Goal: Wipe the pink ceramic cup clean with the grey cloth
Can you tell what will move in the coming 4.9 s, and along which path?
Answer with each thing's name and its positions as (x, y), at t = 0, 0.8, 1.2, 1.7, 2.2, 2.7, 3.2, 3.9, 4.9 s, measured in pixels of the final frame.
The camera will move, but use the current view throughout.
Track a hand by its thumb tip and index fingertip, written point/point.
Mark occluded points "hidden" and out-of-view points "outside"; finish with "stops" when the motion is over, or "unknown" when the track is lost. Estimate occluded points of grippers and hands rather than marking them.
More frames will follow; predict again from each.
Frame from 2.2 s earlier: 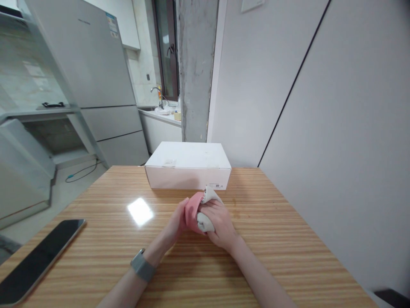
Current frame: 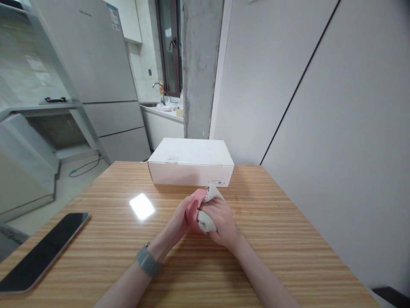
pink ceramic cup: (196, 210) (197, 201) (201, 212) (201, 212) (204, 207) (203, 211) (203, 211) (205, 215) (205, 214)
grey cloth: (209, 210) (219, 200) (218, 190) (214, 193) stops
left hand: (195, 195)/(207, 196) (190, 191)/(197, 194) (187, 189)/(204, 195) (190, 191)/(201, 195) (192, 191)/(202, 192) (192, 193)/(204, 201) stops
right hand: (202, 224)/(194, 213) (227, 191)/(221, 189) (221, 189)/(212, 188) (215, 194)/(211, 191) (219, 193)/(214, 188) (218, 190)/(211, 189) (218, 190)/(213, 189) stops

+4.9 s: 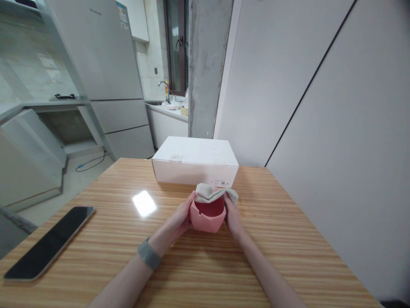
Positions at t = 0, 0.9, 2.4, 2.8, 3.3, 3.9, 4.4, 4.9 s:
pink ceramic cup: (208, 214) (208, 212) (210, 209) (205, 205) (213, 213) (206, 199) (204, 201) (203, 197)
grey cloth: (217, 193) (216, 194) (220, 193) (216, 192) (221, 194) (226, 188) (224, 192) (207, 229)
left hand: (197, 192)/(208, 199) (197, 194)/(207, 200) (198, 195)/(209, 200) (195, 193)/(199, 199) (197, 195)/(206, 206) (197, 196)/(199, 189) (208, 222)/(196, 180) (211, 217)/(192, 179)
right hand: (224, 192)/(217, 188) (223, 192)/(219, 189) (228, 193)/(223, 188) (222, 197)/(217, 190) (230, 192)/(223, 190) (230, 191)/(218, 186) (227, 190)/(214, 188) (213, 195)/(200, 197)

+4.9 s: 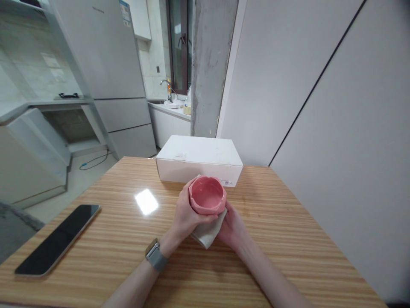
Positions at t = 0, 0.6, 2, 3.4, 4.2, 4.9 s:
pink ceramic cup: (208, 197) (213, 202) (200, 191) (207, 195) (267, 200) (269, 202)
grey cloth: (211, 228) (229, 189) (215, 200) (299, 267) stops
left hand: (216, 217)/(197, 178) (222, 224)/(202, 183) (197, 190)/(204, 186) (195, 188)/(205, 187) (283, 218)/(260, 187) (281, 221)/(264, 188)
right hand: (217, 195)/(205, 197) (229, 189)/(217, 187) (206, 210)/(213, 191) (300, 236)/(293, 232) (287, 261)/(281, 232) (289, 259)/(282, 230)

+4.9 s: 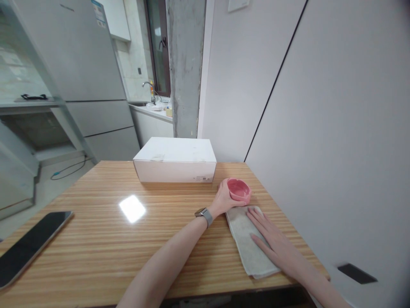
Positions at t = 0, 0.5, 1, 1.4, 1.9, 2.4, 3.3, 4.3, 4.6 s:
left hand: (247, 206)/(235, 180) (217, 213)/(219, 200) (172, 244)/(171, 255) (172, 243)/(172, 255) (171, 242)/(171, 254) (172, 241)/(171, 253) (173, 245)/(172, 255) (243, 216)/(234, 178) (253, 208)/(236, 172)
right hand: (252, 237)/(248, 214) (224, 240)/(218, 220) (186, 241)/(184, 253) (185, 244)/(185, 256) (185, 244)/(185, 257) (185, 243)/(186, 257) (184, 245)/(185, 257) (186, 246)/(185, 253) (190, 253)/(189, 258)

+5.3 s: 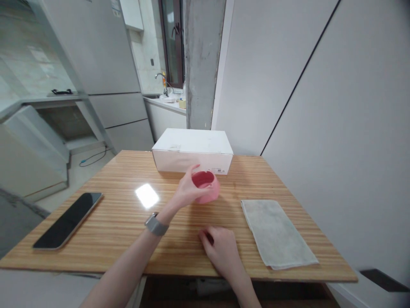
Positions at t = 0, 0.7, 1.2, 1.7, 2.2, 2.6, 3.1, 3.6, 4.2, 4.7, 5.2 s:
pink ceramic cup: (205, 187) (160, 179) stops
grey cloth: (265, 229) (273, 232) (271, 232) (250, 234) (172, 250) (133, 238) (126, 236) (131, 224) stops
left hand: (211, 188)/(200, 165) (169, 180)/(157, 165) (168, 183)/(156, 166) (205, 195)/(203, 177) (175, 212)/(162, 221) (141, 205)/(130, 213) (151, 199)/(151, 200) (161, 206)/(161, 204) (194, 228)/(193, 237) stops
right hand: (204, 230)/(206, 241) (226, 225)/(225, 237) (286, 225)/(295, 226) (264, 223)/(262, 216) (203, 252)/(203, 244) (220, 242)/(217, 239) (221, 237)/(219, 235) (222, 229)/(218, 229) (207, 228)/(208, 237) stops

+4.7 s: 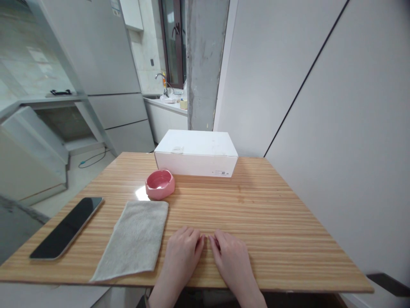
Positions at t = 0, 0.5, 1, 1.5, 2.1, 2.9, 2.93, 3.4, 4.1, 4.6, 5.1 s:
pink ceramic cup: (160, 185) (160, 185) (160, 185) (160, 185) (160, 185) (160, 185) (160, 185) (167, 181) (202, 184) stops
grey cloth: (135, 238) (135, 238) (135, 238) (135, 238) (135, 238) (135, 238) (135, 238) (135, 238) (135, 238) (133, 240) (173, 239)
left hand: (199, 236)/(198, 246) (198, 236)/(198, 245) (199, 236)/(198, 246) (198, 236)/(198, 246) (199, 236)/(199, 246) (193, 218)/(190, 214) (187, 208)/(183, 200) (177, 184)/(167, 170) (208, 190)/(206, 173) (174, 211)/(169, 213) (188, 237)/(190, 242)
right hand: (213, 237)/(214, 248) (213, 237)/(214, 247) (213, 237)/(214, 248) (213, 237)/(215, 249) (213, 236)/(215, 248) (212, 237)/(215, 248) (213, 237)/(215, 248) (214, 234)/(215, 246) (214, 233)/(215, 245) (214, 236)/(215, 248) (224, 243)/(215, 238)

